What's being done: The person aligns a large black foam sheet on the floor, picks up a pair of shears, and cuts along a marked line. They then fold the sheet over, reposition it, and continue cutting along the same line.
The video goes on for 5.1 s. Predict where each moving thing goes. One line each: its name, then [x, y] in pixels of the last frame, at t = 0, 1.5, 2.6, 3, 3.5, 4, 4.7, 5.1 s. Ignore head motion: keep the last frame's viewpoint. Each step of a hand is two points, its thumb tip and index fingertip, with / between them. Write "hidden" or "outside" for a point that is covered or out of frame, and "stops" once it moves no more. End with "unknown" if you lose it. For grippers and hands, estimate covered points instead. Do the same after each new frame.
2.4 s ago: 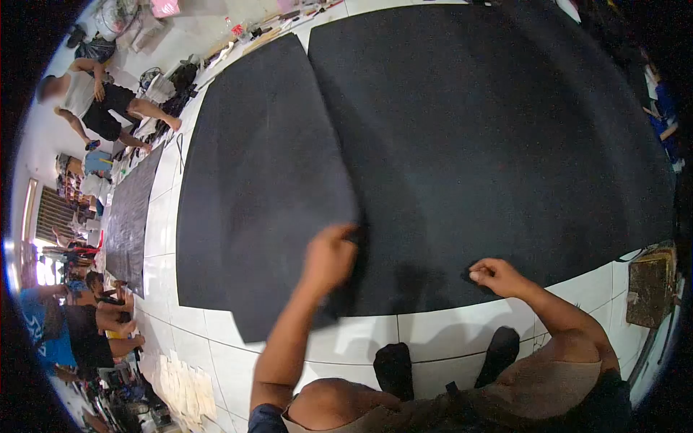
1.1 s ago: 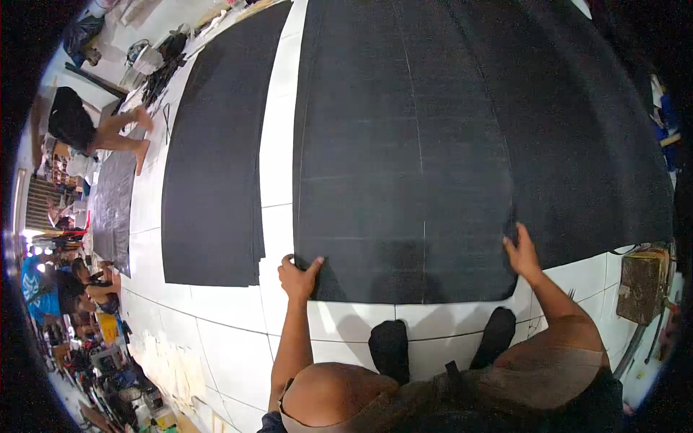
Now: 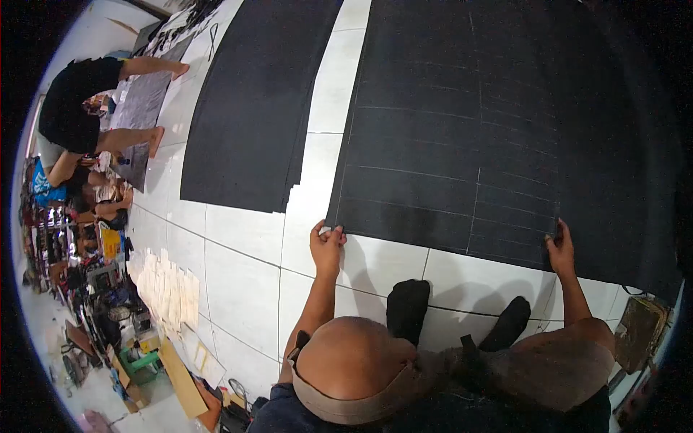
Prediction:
black foam sheet with chalk lines: [460, 114] [478, 130] [475, 93] [475, 95] [483, 128] [480, 131] [469, 138] [476, 104]
left hand: [340, 229]/[327, 224] [330, 222]/[327, 216] stops
right hand: [547, 237]/[558, 219] [545, 244]/[552, 243] [541, 278]/[540, 267] stops

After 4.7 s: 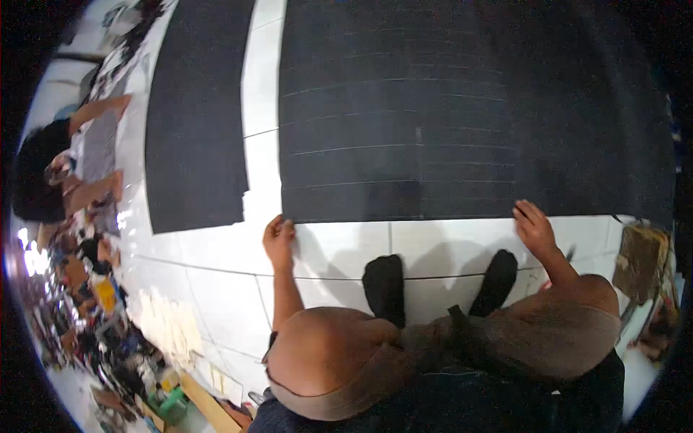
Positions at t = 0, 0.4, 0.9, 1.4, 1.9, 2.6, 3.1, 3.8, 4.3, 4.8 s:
black foam sheet with chalk lines: [403, 97] [401, 60] [414, 53] [440, 53] [456, 82] [448, 81] [458, 82] [457, 83] [453, 83] [450, 80]
orange-handled shears: [548, 284] [548, 284] [548, 284] [548, 284] [566, 279] [529, 267] [533, 258] [529, 250] stops
left hand: [289, 221]/[282, 216] [286, 220]/[284, 217] [331, 187]/[333, 164] [511, 217]/[505, 212] [511, 223]/[513, 214] [509, 220]/[509, 213] [516, 220]/[519, 214] stops
right hand: [520, 224]/[517, 210] [521, 226]/[520, 212] [521, 228]/[521, 213] [525, 230]/[524, 212] [548, 293]/[557, 289] [523, 282]/[519, 282] [530, 260]/[519, 262] [522, 256]/[517, 269] stops

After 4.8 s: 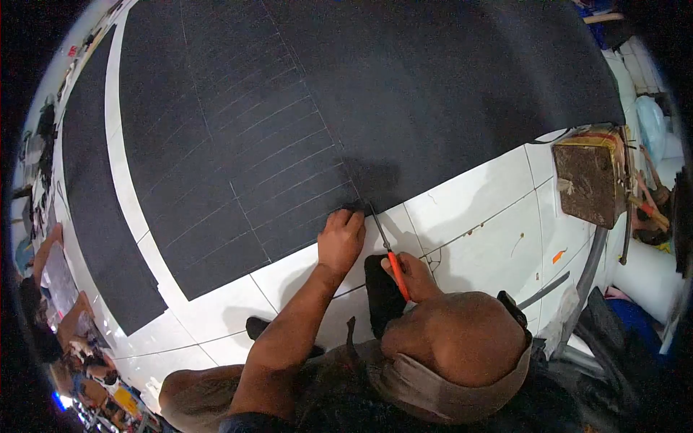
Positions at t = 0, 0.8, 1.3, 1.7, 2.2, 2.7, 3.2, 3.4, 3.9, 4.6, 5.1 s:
black foam sheet with chalk lines: [214, 135] [212, 124] [209, 123] [209, 120] [210, 122] [209, 119] [209, 116] [211, 115] [210, 108] [203, 105] [200, 100]
orange-handled shears: [390, 252] [382, 234] [379, 225] [374, 214] [376, 214] [366, 193] [352, 157] [344, 140] [320, 87] [288, 34] [274, 12]
left hand: [360, 223]/[360, 218] [357, 227]/[358, 218] [357, 227]/[357, 217] [361, 229]/[360, 215] [375, 240]/[369, 211] [370, 238]/[369, 214] [371, 242]/[368, 215] [371, 239]/[370, 209] stops
right hand: [382, 262]/[394, 270] [377, 247]/[390, 256] [371, 235]/[384, 245] [367, 222]/[382, 239] [368, 225]/[385, 238] [358, 205]/[372, 220] [342, 170]/[362, 190] [336, 153]/[357, 173] [310, 105]/[335, 133] [281, 50]/[308, 73] [266, 21]/[287, 42]

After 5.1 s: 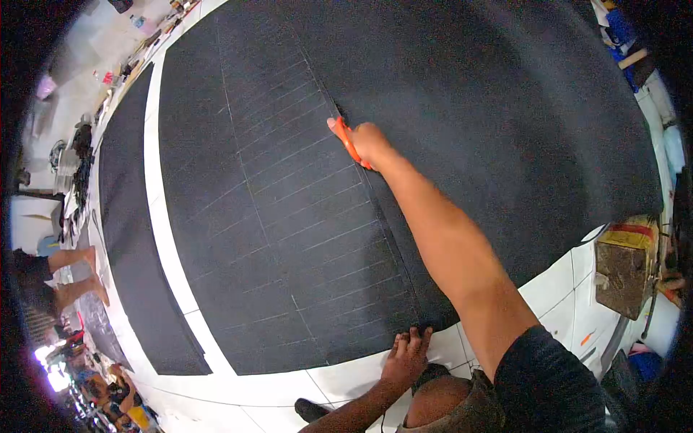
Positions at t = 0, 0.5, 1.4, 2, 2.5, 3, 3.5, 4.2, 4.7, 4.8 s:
orange-handled shears: [341, 124] [332, 101] [320, 80] [301, 46] [288, 25] [286, 20] [293, 27] [279, 6] outside outside
left hand: [421, 353]/[426, 329] [427, 352]/[425, 322] [357, 157]/[321, 143] [357, 159]/[321, 145] [357, 159]/[323, 148] [298, 96]/[281, 94] [275, 42]/[259, 39] stops
right hand: [328, 124]/[351, 149] [314, 97]/[340, 123] [312, 88]/[338, 110] [292, 52]/[315, 71] [283, 32]/[305, 50] [281, 27]/[301, 43] [283, 29]/[301, 44] [274, 8]/[288, 23] outside/[280, 9] outside/[279, 8]

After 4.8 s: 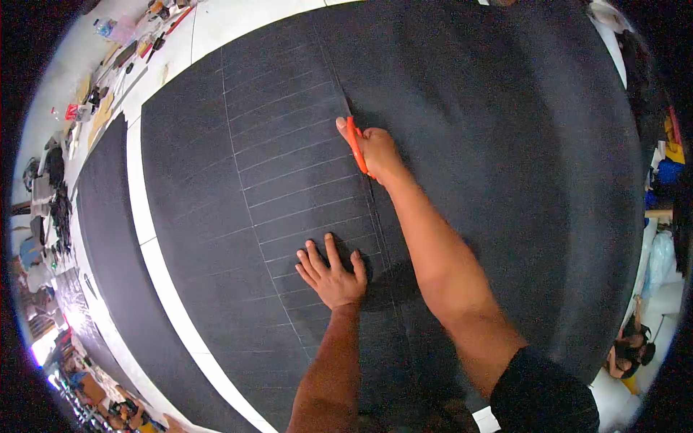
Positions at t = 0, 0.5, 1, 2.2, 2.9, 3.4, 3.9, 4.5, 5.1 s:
black foam sheet with chalk lines: [260, 238] [260, 238] [260, 238] [260, 238] [321, 412] outside outside outside outside
orange-handled shears: [351, 123] [335, 74] [321, 37] [440, 361] outside [479, 423] [473, 424] stops
left hand: [353, 253]/[327, 236] [352, 253]/[327, 235] [353, 254]/[328, 236] [354, 251]/[326, 236] outside outside outside outside outside
right hand: [338, 125]/[356, 154] [321, 74]/[344, 103] [309, 35]/[328, 59] [430, 361]/[449, 348] [481, 423]/[492, 417] [471, 417]/[474, 413] outside/[471, 429] [401, 419]/[421, 412] outside

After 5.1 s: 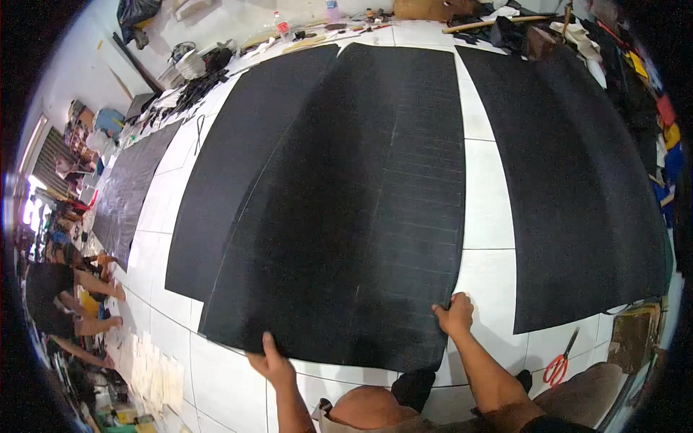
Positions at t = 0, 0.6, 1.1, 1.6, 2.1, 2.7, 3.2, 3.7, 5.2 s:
black foam sheet with chalk lines: [363, 206] [325, 220] [299, 211] [258, 176] [259, 171] [382, 126] [382, 126] [382, 126] [272, 170]
large black foam sheet: [574, 184] [574, 184] [574, 184] [574, 184] [572, 184] [575, 188] [587, 199] [561, 204] [497, 208]
left hand: [264, 334]/[256, 326] [253, 373]/[257, 367] [318, 377]/[304, 372] [243, 300]/[239, 293] [222, 287]/[216, 287] [412, 234]/[408, 235] [521, 206]/[517, 203] [408, 217]/[405, 211] [291, 266]/[273, 257]
right hand: [438, 308]/[457, 299] [392, 338]/[408, 321] [370, 306]/[379, 289] [368, 241]/[372, 224] [515, 297]/[533, 278] [512, 267]/[509, 268] [578, 296]/[576, 255] [622, 300]/[628, 281] [541, 338]/[547, 306]

